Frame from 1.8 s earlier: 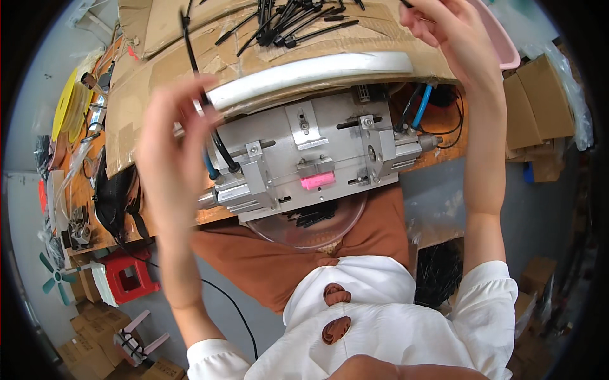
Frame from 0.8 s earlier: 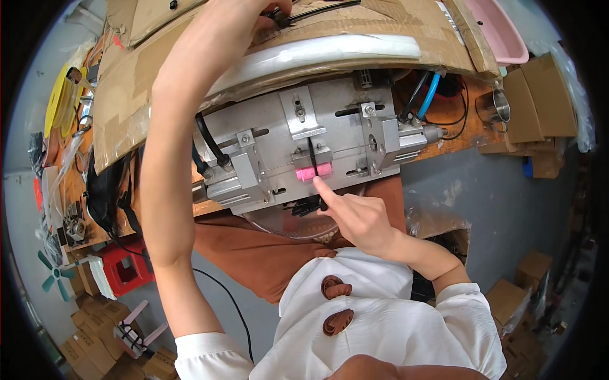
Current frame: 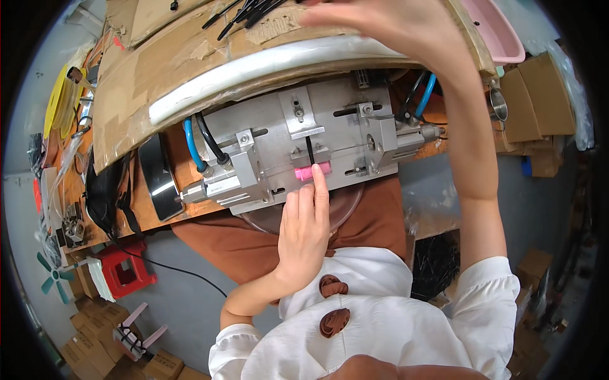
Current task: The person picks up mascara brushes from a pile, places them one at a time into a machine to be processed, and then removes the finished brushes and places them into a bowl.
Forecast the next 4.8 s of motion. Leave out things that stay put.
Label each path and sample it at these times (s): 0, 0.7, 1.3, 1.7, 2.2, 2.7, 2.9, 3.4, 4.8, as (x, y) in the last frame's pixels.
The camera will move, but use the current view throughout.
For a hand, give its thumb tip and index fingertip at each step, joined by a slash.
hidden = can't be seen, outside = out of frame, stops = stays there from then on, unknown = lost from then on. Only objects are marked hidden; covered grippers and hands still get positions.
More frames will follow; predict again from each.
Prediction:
black mascara brush: (303, 69) (312, 169) (314, 173) (314, 173) (314, 173) hidden hidden hidden hidden
black mascara brush: hidden hidden hidden (171, 13) (227, 132) (314, 157) (312, 159) hidden hidden
black mascara brush: hidden hidden hidden hidden hidden hidden (409, 61) (314, 165) hidden
black mascara brush: hidden hidden hidden hidden hidden hidden hidden (261, 19) (312, 160)
left hand: (312, 212)/(314, 168) (241, 23)/(247, 11) (274, 7)/outside (186, 20)/(195, 4) (241, 193)/(238, 140) (311, 213)/(313, 169) (310, 212)/(314, 168) (264, 27)/(239, 24) (311, 216)/(313, 171)
right hand: (327, 14)/(318, 4) (325, 206)/(313, 177) outside outside outside (422, 6)/outside (386, 134)/(385, 95) (326, 207)/(315, 173) outside

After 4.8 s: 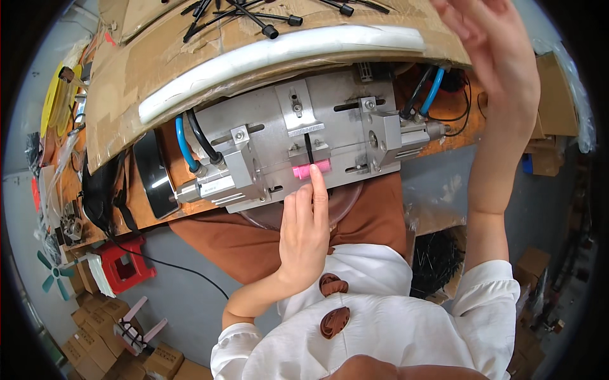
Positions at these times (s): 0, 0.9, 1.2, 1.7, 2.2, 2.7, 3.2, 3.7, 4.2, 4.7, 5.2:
black mascara brush: (251, 16) (250, 105) (313, 161) (312, 179) hidden hidden hidden hidden hidden hidden hidden
black mascara brush: (333, 4) (333, 4) (338, 8) (402, 99) (309, 163) hidden hidden hidden hidden hidden hidden
black mascara brush: (262, 15) (262, 15) (262, 15) (262, 15) (264, 50) (313, 160) (318, 170) hidden hidden hidden hidden
black mascara brush: hidden hidden hidden (332, 9) (332, 9) (341, 89) (345, 165) (314, 149) hidden hidden hidden
black mascara brush: hidden hidden hidden hidden hidden hidden hidden (226, 49) (311, 154) hidden hidden
left hand: (310, 213)/(311, 167) (257, 180)/(253, 138) (311, 215)/(315, 174) (299, 119)/(305, 62) (259, 68)/(263, 48) (312, 214)/(315, 173) (263, 51)/(272, 21) (228, 111)/(231, 73) (311, 210)/(314, 164) (202, 6)/outside (205, 28)/(208, 13)
right hand: outside (325, 138)/(294, 103) outside (376, 171)/(380, 143) (322, 206)/(313, 170) outside (349, 210)/(344, 175) (332, 190)/(314, 150) outside (333, 213)/(322, 183) (336, 192)/(319, 156)

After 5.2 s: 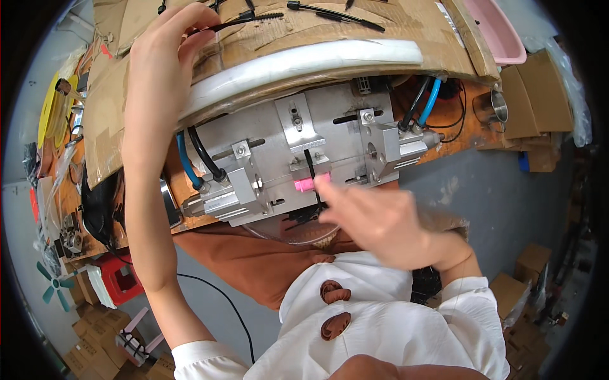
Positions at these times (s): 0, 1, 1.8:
black mascara brush: (238, 22) (310, 169) hidden
black mascara brush: hidden (461, 25) (311, 174)
black mascara brush: hidden (210, 50) (243, 40)
left hand: (203, 38)/(206, 23) (320, 220)/(317, 184) (274, 40)/(245, 35)
right hand: (339, 203)/(322, 168) (485, 41)/(461, 23) (322, 218)/(312, 184)

